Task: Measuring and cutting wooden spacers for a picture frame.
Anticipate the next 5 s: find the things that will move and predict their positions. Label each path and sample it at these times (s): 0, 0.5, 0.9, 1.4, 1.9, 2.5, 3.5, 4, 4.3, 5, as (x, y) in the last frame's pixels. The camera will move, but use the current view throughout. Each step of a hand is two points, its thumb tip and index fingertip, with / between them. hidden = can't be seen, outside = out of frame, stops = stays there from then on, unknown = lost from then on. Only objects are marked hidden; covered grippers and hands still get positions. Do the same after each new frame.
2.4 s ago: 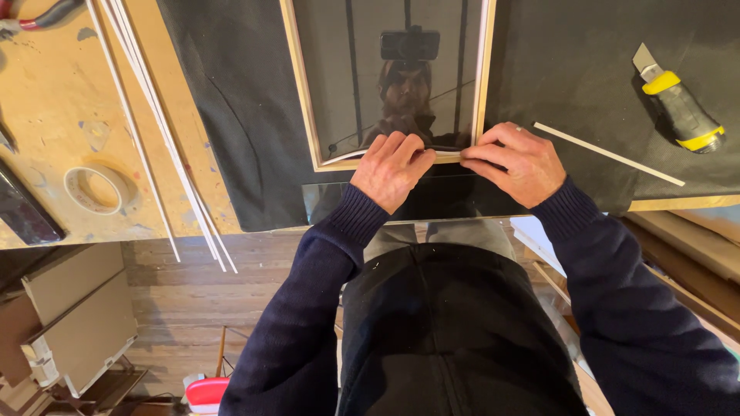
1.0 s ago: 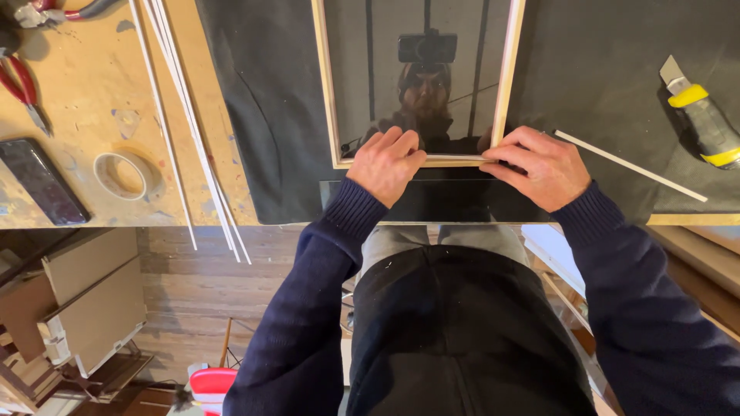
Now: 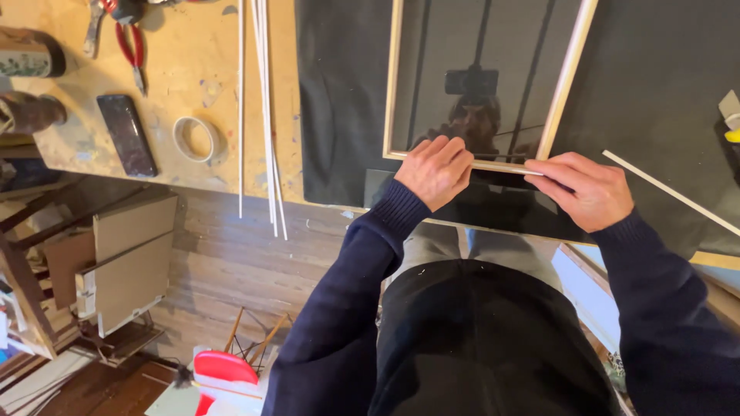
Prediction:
thin white spacer strip: (460, 162) (459, 162) (460, 162) (485, 213) (481, 199) (487, 187) (484, 186) (481, 184) stops
yellow and black utility knife: (734, 127) (734, 127) (734, 127) (734, 127) outside (582, 273) (581, 250) (569, 249) (563, 248) (553, 248)
left hand: (463, 165)/(459, 165) (386, 135)/(378, 133) (386, 135)/(376, 130) (509, 225)/(522, 217) (492, 216)/(514, 205) (529, 219)/(556, 201) (524, 217)/(553, 197) (520, 215)/(550, 197) stops
right hand: (528, 179)/(528, 163) (527, 176)/(526, 164) (538, 179)/(538, 168) (562, 235)/(559, 219) outside (559, 272)/(578, 240) (550, 254)/(568, 221) (545, 254)/(564, 219) (542, 252)/(563, 220) (535, 254)/(556, 222)

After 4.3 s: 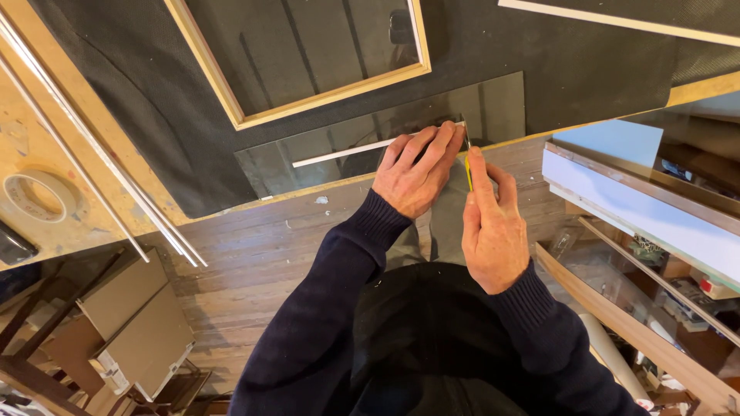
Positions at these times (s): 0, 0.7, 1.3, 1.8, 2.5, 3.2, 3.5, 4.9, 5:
thin white spacer strip: (379, 144) (377, 142) (376, 145) (376, 147) (380, 155) (383, 198) (373, 225) (373, 267) (394, 267)
yellow and black utility knife: (473, 187) (471, 189) (471, 192) (492, 226) (534, 184) (662, 5) stops
left hand: (441, 163)/(458, 128) (440, 159)/(455, 127) (438, 161)/(452, 125) (441, 159)/(454, 131) (435, 142)/(432, 134) (437, 180)/(435, 163) (430, 216)/(421, 213) (356, 283)/(349, 283) (356, 283)/(350, 280)
right hand: (472, 197)/(477, 150) (469, 200)/(474, 155) (469, 203)/(472, 158) (496, 234)/(501, 187) (512, 184)/(521, 174) (547, 93)/(558, 52) (449, 210)/(441, 196) (481, 240)/(465, 217) (457, 264)/(439, 241)

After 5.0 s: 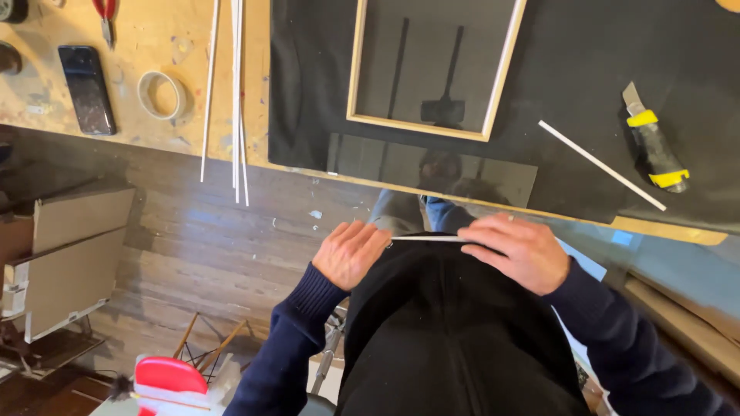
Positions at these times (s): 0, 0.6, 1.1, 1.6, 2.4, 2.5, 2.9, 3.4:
thin white spacer strip: (423, 238) (467, 143) (437, 133) (429, 133) (427, 124) stops
left hand: (385, 241)/(382, 236) (328, 205)/(326, 197) (350, 165)/(351, 149) (384, 146)/(386, 135) (439, 136)/(446, 127) (438, 135)/(445, 128) (435, 137)/(445, 128) (383, 128)/(383, 118)
right hand: (473, 252)/(468, 229) (533, 154)/(535, 145) (502, 142)/(500, 132) (488, 142)/(488, 131) (484, 145)/(492, 132) stops

